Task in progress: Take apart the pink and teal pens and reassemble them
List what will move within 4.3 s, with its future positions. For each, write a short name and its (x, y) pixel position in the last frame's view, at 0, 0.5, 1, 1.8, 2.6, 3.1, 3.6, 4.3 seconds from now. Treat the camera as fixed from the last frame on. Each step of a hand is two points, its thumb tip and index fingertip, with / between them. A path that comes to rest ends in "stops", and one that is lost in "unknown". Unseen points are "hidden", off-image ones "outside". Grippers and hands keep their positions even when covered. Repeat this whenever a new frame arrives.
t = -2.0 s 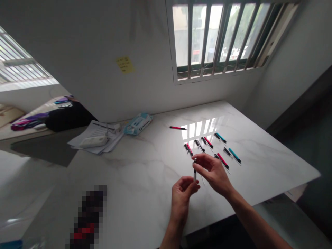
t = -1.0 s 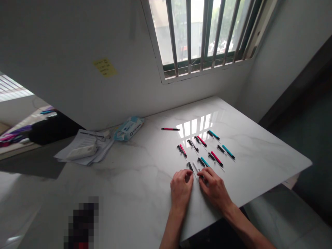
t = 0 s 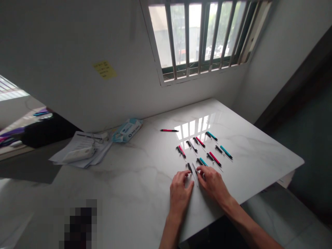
pink pen barrel: (168, 131) (168, 131) (168, 131) (168, 126) (160, 162) (168, 162) (167, 164) (148, 165)
black pen grip: (174, 131) (174, 131) (174, 131) (171, 125) (164, 158) (172, 160) (171, 159) (148, 156)
small metal pen tip: (178, 131) (178, 131) (178, 131) (174, 124) (168, 156) hidden hidden (160, 155)
left hand: (191, 181)/(192, 172) (193, 183)/(190, 164) (193, 178)/(189, 163) (171, 127)/(171, 127) (164, 161)/(166, 158) (172, 162)/(174, 162) (171, 161)/(172, 159) (147, 158)/(150, 155)
right hand: (200, 173)/(196, 171) (198, 173)/(194, 172) (201, 179)/(197, 180) (203, 192)/(198, 192) (172, 157)/(185, 164) (173, 157)/(178, 161) (172, 156)/(172, 156) (165, 155)/(160, 157)

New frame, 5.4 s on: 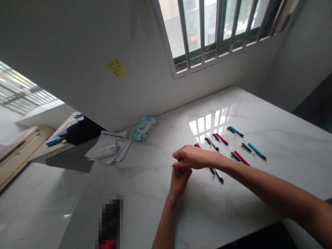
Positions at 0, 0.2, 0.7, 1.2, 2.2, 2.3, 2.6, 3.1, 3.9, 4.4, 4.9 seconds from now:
pink pen barrel: hidden hidden hidden (180, 169) hidden hidden hidden hidden (176, 166) (170, 165) (169, 165)
black pen grip: (180, 160) (180, 161) hidden hidden (173, 165) (172, 164) (168, 165) (172, 166) (174, 139) (184, 152) (184, 155)
thin pen refill: hidden hidden hidden hidden hidden hidden hidden hidden (171, 162) (164, 160) (163, 159)
left hand: (190, 170)/(184, 172) (191, 173)/(183, 176) (191, 165)/(187, 170) (187, 168)/(179, 174) (189, 164)/(181, 173) (188, 164)/(180, 173) (185, 164)/(176, 172) (188, 164)/(179, 174) (187, 165)/(177, 172) (181, 164)/(172, 170) (181, 164)/(171, 170)
right hand: (173, 166)/(185, 162) (175, 167)/(185, 163) (169, 162)/(184, 166) (176, 165)/(174, 164) (176, 168)/(160, 158) (175, 167)/(162, 156) (174, 167)/(164, 158) (177, 169)/(162, 160) (177, 143)/(172, 134) (185, 155)/(184, 147) (189, 158)/(177, 148)

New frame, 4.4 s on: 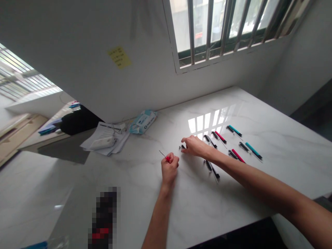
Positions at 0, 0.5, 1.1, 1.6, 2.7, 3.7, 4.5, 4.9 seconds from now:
pink pen barrel: (168, 159) (167, 158) (168, 158) (166, 158) (168, 157) (173, 151) (172, 147) (181, 143)
thin pen refill: (162, 154) (162, 153) (163, 153) (176, 141) (188, 153) (187, 156) (186, 160) (186, 160)
left hand: (179, 158)/(170, 164) (179, 158)/(169, 164) (178, 157)/(171, 163) (177, 153)/(173, 152) (173, 155)/(173, 154) (179, 150)/(178, 149) (168, 144)/(166, 142) (182, 149)/(182, 146)
right hand: (183, 150)/(182, 142) (187, 154)/(175, 143) (173, 153)/(171, 149) (174, 142)/(173, 141) (190, 144)/(190, 146) (188, 150)/(185, 149) (178, 152)/(175, 150) (179, 135)/(177, 134)

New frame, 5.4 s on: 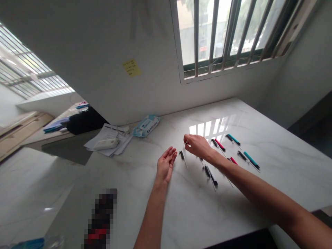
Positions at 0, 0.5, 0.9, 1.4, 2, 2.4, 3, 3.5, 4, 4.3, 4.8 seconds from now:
pink pen barrel: (186, 142) (187, 156) stops
black pen grip: (196, 151) (196, 151) (196, 151) (196, 151) (196, 151) (196, 151) (196, 151) (195, 149) (184, 149) (177, 152) (178, 152)
left hand: (174, 155)/(173, 148) (172, 151)/(171, 148) (176, 153)/(169, 146) (180, 157)/(180, 152) (183, 161)/(185, 152) (178, 160)/(184, 152) (177, 157)/(183, 152) (178, 158)/(184, 152) (182, 152)/(181, 150) (181, 152)/(178, 151) (181, 153)/(178, 152)
right hand: (187, 144)/(185, 143) (192, 157)/(188, 156) (189, 153)/(187, 154) (188, 155)/(187, 154) (188, 157)/(187, 156) (197, 141)/(193, 139) (197, 148)/(190, 144) (198, 154)/(189, 147) (187, 154)/(179, 148) (185, 153)/(178, 146) (191, 145)/(186, 145)

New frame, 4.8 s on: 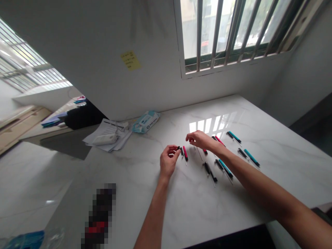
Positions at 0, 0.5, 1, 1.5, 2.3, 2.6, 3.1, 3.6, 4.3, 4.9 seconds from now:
pink pen barrel: (200, 149) (200, 149) (200, 149) (200, 149) (200, 149) (200, 149) (200, 149) (193, 151) (185, 149) (190, 149)
black pen grip: (178, 149) (179, 149) (179, 149) (179, 149) (178, 148) (173, 147) (177, 146) (184, 147) (181, 147) (186, 150)
left hand: (180, 149)/(178, 148) (181, 149)/(179, 148) (181, 150)/(179, 149) (182, 150)/(180, 149) (181, 150)/(176, 147) (173, 147)/(170, 144) (181, 149)/(179, 146) (187, 150)/(185, 147) (184, 149)/(183, 145) (191, 153)/(189, 148)
right hand: (191, 142)/(186, 142) (182, 146)/(180, 143) (181, 146)/(180, 145) (181, 147)/(184, 148) (181, 147)/(185, 149) (179, 149)/(180, 150) (208, 156)/(196, 138) (194, 160)/(183, 143) (196, 149)/(195, 150) (194, 147)/(194, 147)

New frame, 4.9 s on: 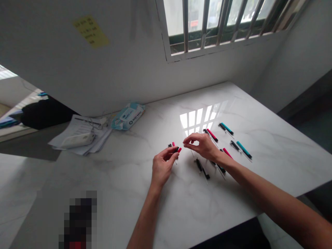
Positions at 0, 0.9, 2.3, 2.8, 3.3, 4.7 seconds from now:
pink pen barrel: (179, 151) (180, 151) (178, 150) (179, 151) (165, 149) (169, 149)
black pen grip: (175, 149) (176, 150) (175, 150) (176, 150) (160, 146) (166, 150)
thin pen refill: (192, 154) hidden (188, 133) (184, 142) (155, 139) (175, 138)
left hand: (180, 152)/(178, 147) (181, 153)/(179, 148) (180, 153)/(178, 148) (182, 154)/(180, 148) (165, 151)/(161, 145) (173, 150)/(171, 146)
right hand: (184, 145)/(184, 145) (185, 148)/(181, 147) (187, 136)/(184, 133) (182, 147)/(178, 139) (187, 146)/(180, 148) (190, 144)/(184, 145)

